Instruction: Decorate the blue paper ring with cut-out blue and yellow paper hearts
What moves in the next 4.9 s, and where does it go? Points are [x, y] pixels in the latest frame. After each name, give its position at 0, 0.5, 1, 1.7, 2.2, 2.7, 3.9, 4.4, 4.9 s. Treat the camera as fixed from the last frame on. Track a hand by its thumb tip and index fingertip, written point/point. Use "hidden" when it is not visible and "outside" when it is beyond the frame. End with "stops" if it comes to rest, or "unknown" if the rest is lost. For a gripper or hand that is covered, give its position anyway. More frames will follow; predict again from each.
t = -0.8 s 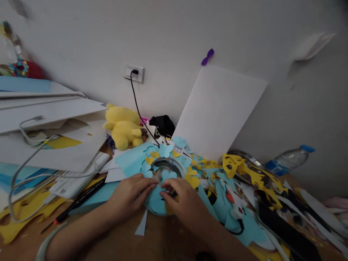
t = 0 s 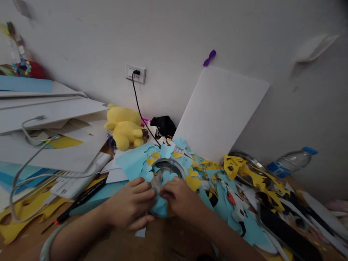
blue paper sheet with cut-out holes: [224, 212] [224, 212] [224, 212] [224, 212] [224, 212] [233, 215] hidden hidden outside
black pen: hidden hidden hidden hidden hidden [237, 229] [239, 239] outside outside
triangular blue paper scrap: hidden hidden hidden hidden hidden outside outside outside [283, 246]
left hand: [155, 217]/[155, 208] [155, 219]/[156, 208] [158, 227]/[156, 214] [148, 247]/[153, 234] [167, 260]/[159, 260] outside unknown
right hand: [166, 193]/[160, 198] [178, 203]/[166, 208] [176, 201]/[169, 206] [193, 216]/[187, 217] outside/[209, 259] [234, 223]/[236, 213] [253, 260]/outside outside [248, 260]/[240, 255]

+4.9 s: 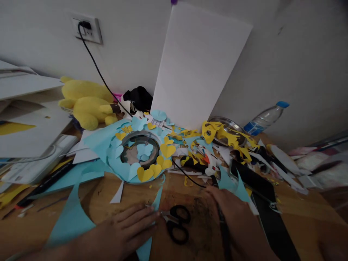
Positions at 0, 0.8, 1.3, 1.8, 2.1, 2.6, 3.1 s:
blue paper sheet with cut-out holes: [103, 232] [135, 221] [156, 211] [161, 213] stops
black pen: [224, 228] [212, 212] [206, 216] [204, 218] stops
left hand: [132, 258]/[159, 232] [154, 236]/[176, 207] [152, 248]/[175, 216] [149, 243]/[176, 215] [150, 243]/[175, 215] [145, 247]/[175, 216] [150, 245]/[175, 216]
right hand: [208, 204]/[202, 202] [190, 190]/[176, 201] [181, 204]/[187, 213] unknown

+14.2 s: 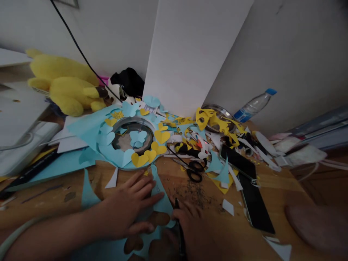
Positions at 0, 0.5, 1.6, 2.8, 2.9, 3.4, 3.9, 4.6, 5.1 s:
blue paper sheet with cut-out holes: [142, 232] [176, 222] [167, 200] [168, 201] stops
black pen: [180, 231] [200, 209] [192, 180] [192, 185] stops
left hand: [154, 227]/[166, 195] [157, 221]/[165, 194] [153, 222]/[166, 196] [139, 224]/[164, 196] [139, 225]/[164, 196] [137, 224]/[164, 195] [137, 224]/[165, 195] [137, 223]/[165, 194] [135, 227]/[165, 196]
right hand: [174, 217]/[172, 220] [194, 186]/[187, 188] [170, 175]/[178, 180] [169, 181]/[178, 185] [169, 181]/[177, 185] [170, 179]/[178, 183] stops

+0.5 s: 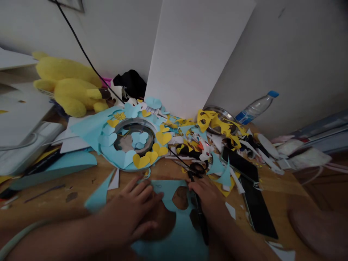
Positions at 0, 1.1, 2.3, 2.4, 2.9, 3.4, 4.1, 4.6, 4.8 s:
blue paper sheet with cut-out holes: [177, 225] [168, 202] stops
black pen: [201, 212] [193, 182] [193, 187] stops
left hand: [158, 223]/[166, 196] [154, 224]/[167, 198] [140, 225]/[165, 197] [139, 226]/[165, 197] [138, 226]/[165, 197] [138, 226]/[166, 197] [137, 225]/[166, 196] [136, 228]/[166, 198] [144, 225]/[166, 196]
right hand: [195, 188]/[188, 191] [171, 177]/[179, 182] [170, 182]/[179, 187] [170, 183]/[178, 187] [171, 180]/[179, 185] stops

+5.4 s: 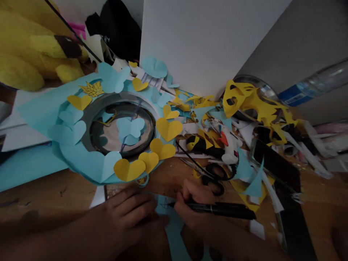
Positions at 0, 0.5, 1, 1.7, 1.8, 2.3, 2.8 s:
blue paper sheet with cut-out holes: [173, 228] [174, 231] [179, 239] [180, 224] [179, 231] [169, 226] [165, 212]
black pen: [213, 209] [220, 224] [210, 253] [216, 250] [214, 260] [204, 233] [203, 220]
left hand: outside/[169, 220] outside/[164, 230] outside/[163, 222] outside/[139, 255] outside/[137, 258] outside outside/[148, 253]
right hand: [180, 195]/[192, 204] [175, 196]/[180, 203] [196, 242]/[197, 213] [196, 233]/[186, 219] [188, 249]/[179, 229] [163, 208]/[168, 207] [166, 205]/[177, 217]

